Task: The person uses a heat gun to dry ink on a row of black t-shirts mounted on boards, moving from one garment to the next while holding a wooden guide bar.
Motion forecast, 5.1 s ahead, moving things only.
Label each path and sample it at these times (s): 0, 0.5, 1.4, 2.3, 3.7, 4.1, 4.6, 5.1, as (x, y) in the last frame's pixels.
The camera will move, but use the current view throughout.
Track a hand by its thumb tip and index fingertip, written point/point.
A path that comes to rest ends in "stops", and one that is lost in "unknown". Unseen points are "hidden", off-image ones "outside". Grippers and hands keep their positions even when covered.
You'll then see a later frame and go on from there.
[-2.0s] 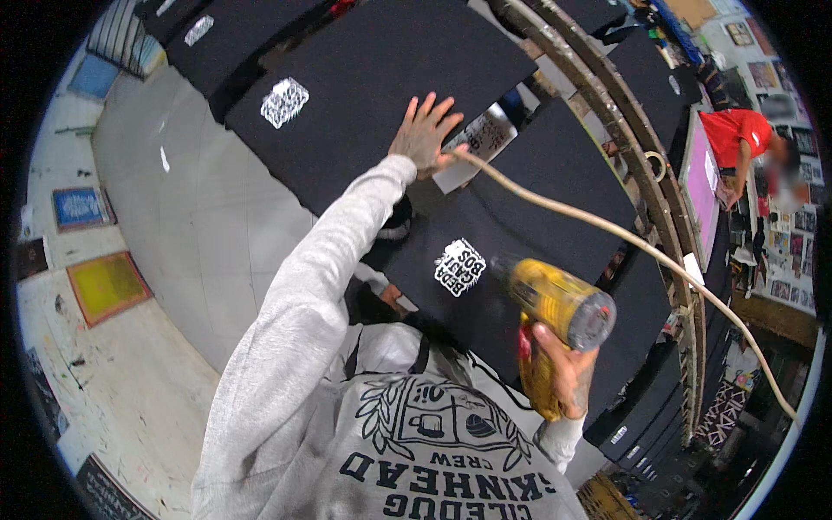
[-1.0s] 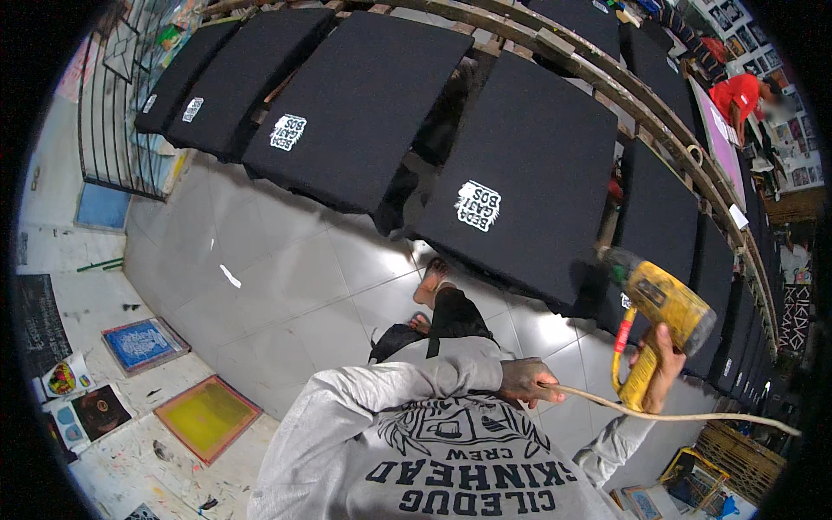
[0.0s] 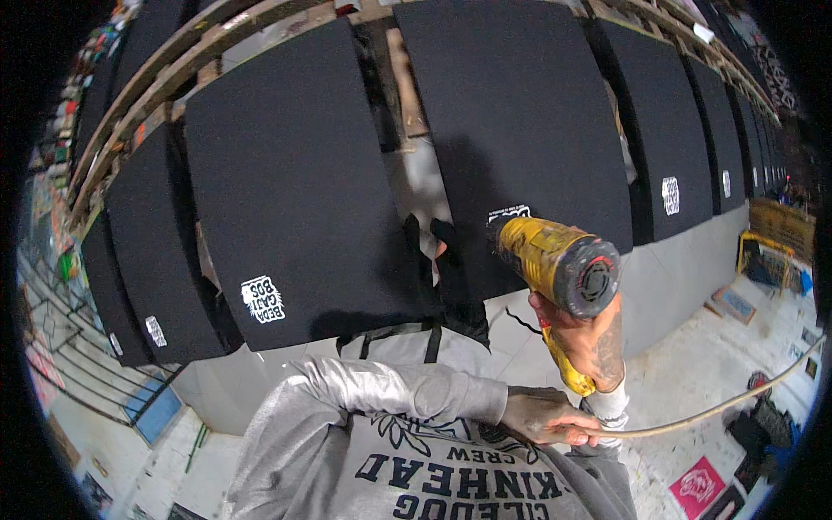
yellow heat gun: (551, 263) (542, 271) (554, 268) (551, 268) (592, 249) (584, 257) (573, 251) (549, 259)
beige and black power cord: (702, 415) (675, 470) (686, 455) (692, 446) (701, 433) (697, 438) (692, 441) (690, 442)
left hand: (587, 445)/(584, 447) (549, 479)/(541, 482) (551, 467)/(534, 466) (543, 478)/(526, 458) (557, 461)/(526, 453) (554, 466)/(522, 456) (557, 467)/(520, 452) (555, 467)/(524, 460)
right hand: (534, 295)/(577, 236) (520, 301)/(554, 267) (530, 292)/(561, 265) (526, 297)/(574, 245) (571, 269)/(583, 262) (575, 277)/(585, 269) (561, 268)/(570, 259) (532, 286)/(551, 266)

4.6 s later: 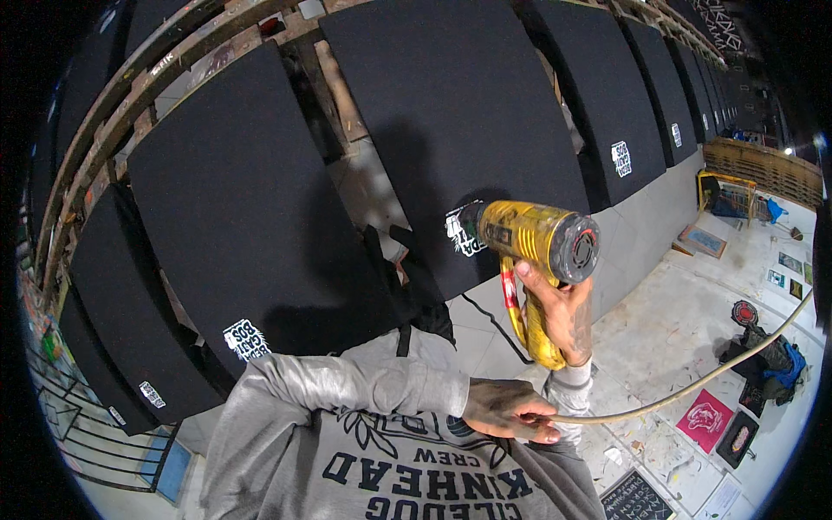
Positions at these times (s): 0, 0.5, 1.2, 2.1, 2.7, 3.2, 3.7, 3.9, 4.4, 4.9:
yellow heat gun: (533, 242) (512, 254) (531, 268) (536, 291) (549, 284) (553, 268) (549, 255) (550, 250) (536, 238) (528, 270)
beige and black power cord: (679, 394) (677, 395) (674, 400) (671, 419) (673, 412) (675, 404) (678, 397) (678, 392) (679, 387) (678, 386)
left hand: (559, 440)/(522, 431) (557, 440)/(527, 437) (554, 442)/(523, 437) (553, 457)/(518, 447) (554, 451)/(521, 446) (555, 447)/(525, 446) (557, 441)/(528, 443) (557, 439)/(526, 439) (558, 434)/(533, 435) (552, 432)/(524, 426)
right hand: (525, 262)/(532, 249) (500, 283)/(514, 259) (509, 299)/(539, 257) (513, 320)/(551, 280) (537, 305)/(553, 286) (540, 290)/(549, 281) (533, 278)/(549, 260) (534, 273)/(547, 257) (517, 261)/(533, 241) (511, 300)/(538, 260)

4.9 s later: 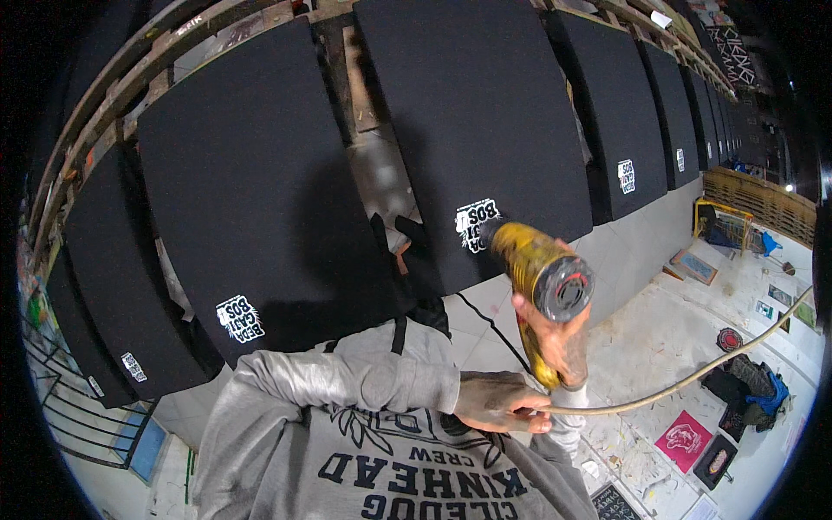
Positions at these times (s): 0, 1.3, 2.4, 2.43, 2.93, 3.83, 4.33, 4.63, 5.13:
yellow heat gun: (536, 268) (353, 393) (216, 340) (213, 337) (228, 351) (224, 352) (213, 340) (209, 338) (198, 356)
beige and black power cord: (673, 389) outside outside outside outside outside stops
left hand: (550, 429)/(521, 424) outside/(334, 514) outside outside outside (280, 517)/outside outside outside outside
right hand: (518, 295)/(545, 259) (360, 432)/(376, 387) (237, 367)/(217, 325) (235, 364)/(217, 323) (252, 376)/(227, 337) (258, 375)/(202, 332) (246, 366)/(198, 320) (239, 364)/(200, 319) (221, 376)/(205, 348)

